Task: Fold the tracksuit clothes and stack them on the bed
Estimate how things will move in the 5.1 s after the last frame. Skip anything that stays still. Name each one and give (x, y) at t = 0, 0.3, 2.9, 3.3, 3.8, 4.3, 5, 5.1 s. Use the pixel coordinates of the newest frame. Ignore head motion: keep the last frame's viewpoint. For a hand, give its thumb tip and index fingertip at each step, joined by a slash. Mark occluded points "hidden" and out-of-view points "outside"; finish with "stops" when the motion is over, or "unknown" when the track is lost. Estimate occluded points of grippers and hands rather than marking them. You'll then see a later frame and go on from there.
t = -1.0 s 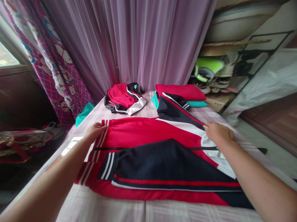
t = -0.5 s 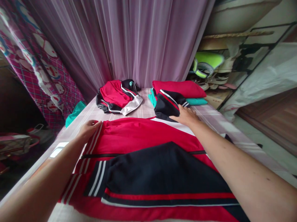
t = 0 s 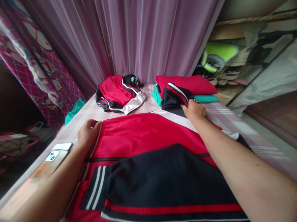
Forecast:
red, navy and white tracksuit jacket: (160, 160) (163, 159) (168, 161) (167, 162) (163, 157) (159, 154) stops
left hand: (100, 121)/(97, 124) (101, 122)/(98, 124) (82, 183)/(80, 174) (112, 166)/(114, 151) (127, 147)/(126, 138) (130, 150)/(128, 136) stops
right hand: (182, 105)/(187, 103) (170, 124)/(167, 114) (231, 155)/(235, 147) (192, 161)/(187, 141) (179, 135)/(173, 128) (159, 110)/(160, 109) (150, 125)/(149, 117) (148, 125)/(148, 116)

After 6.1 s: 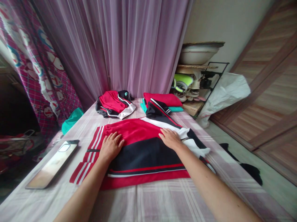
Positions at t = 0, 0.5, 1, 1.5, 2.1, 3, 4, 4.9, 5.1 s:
left hand: (124, 140)/(121, 135) (124, 140)/(121, 135) (123, 139)/(121, 133) (127, 163)/(127, 154) (113, 169)/(114, 158) (105, 170)/(102, 160) (106, 170)/(104, 161) (107, 171)/(105, 161) (107, 172)/(105, 161)
right hand: (160, 134)/(160, 129) (159, 124)/(160, 121) (155, 144)/(153, 136) (158, 146)/(157, 139) (169, 155)/(165, 150) (175, 158)/(170, 156) (176, 160)/(171, 158) (178, 161)/(172, 159) (178, 162)/(173, 159)

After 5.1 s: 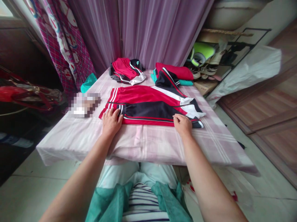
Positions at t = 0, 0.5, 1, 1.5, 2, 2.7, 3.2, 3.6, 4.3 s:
left hand: (122, 115)/(119, 110) (129, 103)/(127, 99) (145, 109)/(145, 104) (145, 109)/(145, 104) (144, 109)/(145, 104) (145, 110)/(145, 104) (145, 110)/(145, 104) (145, 110)/(146, 104) (147, 110)/(146, 104)
right hand: (175, 118)/(171, 117) (167, 101)/(165, 101) (157, 98)/(155, 98) (154, 101)/(151, 100) (154, 101)/(151, 100) (154, 101)/(151, 101) (154, 101)/(151, 101) (157, 100)/(154, 100) (151, 100)/(147, 99)

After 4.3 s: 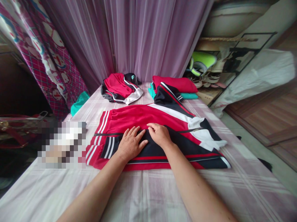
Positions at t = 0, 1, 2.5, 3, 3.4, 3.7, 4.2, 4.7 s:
red, navy and white tracksuit jacket: (155, 133) (155, 133) (154, 132) (155, 133) (155, 143) (154, 143) (155, 144) (159, 146)
left hand: (147, 141)/(145, 131) (150, 147)/(146, 131) (142, 135)/(142, 126) (110, 114)/(110, 112) (100, 126)/(105, 127) (97, 128)/(106, 127) (111, 126)/(119, 121) (155, 152)/(157, 151)
right hand: (151, 126)/(147, 124) (161, 122)/(158, 121) (162, 89)/(162, 90) (183, 86)/(184, 88) (196, 149)/(199, 150) (183, 136)/(191, 145) (181, 139)/(173, 141) (182, 173)/(169, 162)

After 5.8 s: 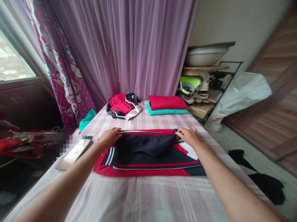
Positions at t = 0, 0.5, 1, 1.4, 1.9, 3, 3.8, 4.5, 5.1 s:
left hand: (121, 134)/(121, 129) (124, 137)/(124, 132) (126, 139)/(125, 133) (127, 139)/(125, 133) (127, 139)/(125, 133) (109, 135)/(112, 133) (115, 137)/(116, 133) (135, 145)/(133, 137) (135, 145)/(133, 137)
right hand: (176, 132)/(178, 134) (176, 128)/(173, 128) (180, 127)/(182, 126) (185, 124)/(183, 122) (151, 133)/(153, 129) (149, 140)/(151, 134) (162, 140)/(165, 135) (159, 137)/(159, 131) (181, 133)/(174, 130)

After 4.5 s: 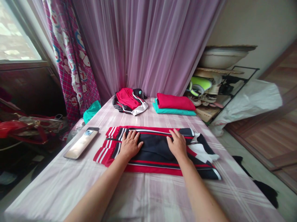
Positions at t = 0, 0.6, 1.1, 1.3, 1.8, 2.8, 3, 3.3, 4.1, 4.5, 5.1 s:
red, navy and white tracksuit jacket: (155, 150) (155, 150) (156, 149) (155, 150) (155, 149) (157, 151) (157, 151) (158, 151) (160, 150) (159, 149) (166, 150)
left hand: (142, 142)/(140, 133) (142, 141)/(140, 133) (142, 141)/(140, 133) (142, 141)/(140, 133) (143, 141)/(140, 133) (136, 138)/(136, 132) (120, 135)/(121, 131) (109, 136)/(106, 136) (105, 149)/(100, 155) (103, 157)/(97, 161) (119, 145)/(117, 141)
right hand: (167, 136)/(167, 130) (190, 134)/(182, 131) (156, 142)/(156, 135) (162, 143)/(164, 136) (166, 137)/(170, 130) (161, 146)/(161, 139) (161, 146)/(161, 139) (161, 145)/(161, 140) (127, 128)/(125, 126) (117, 130)/(118, 132) (135, 121)/(133, 120)

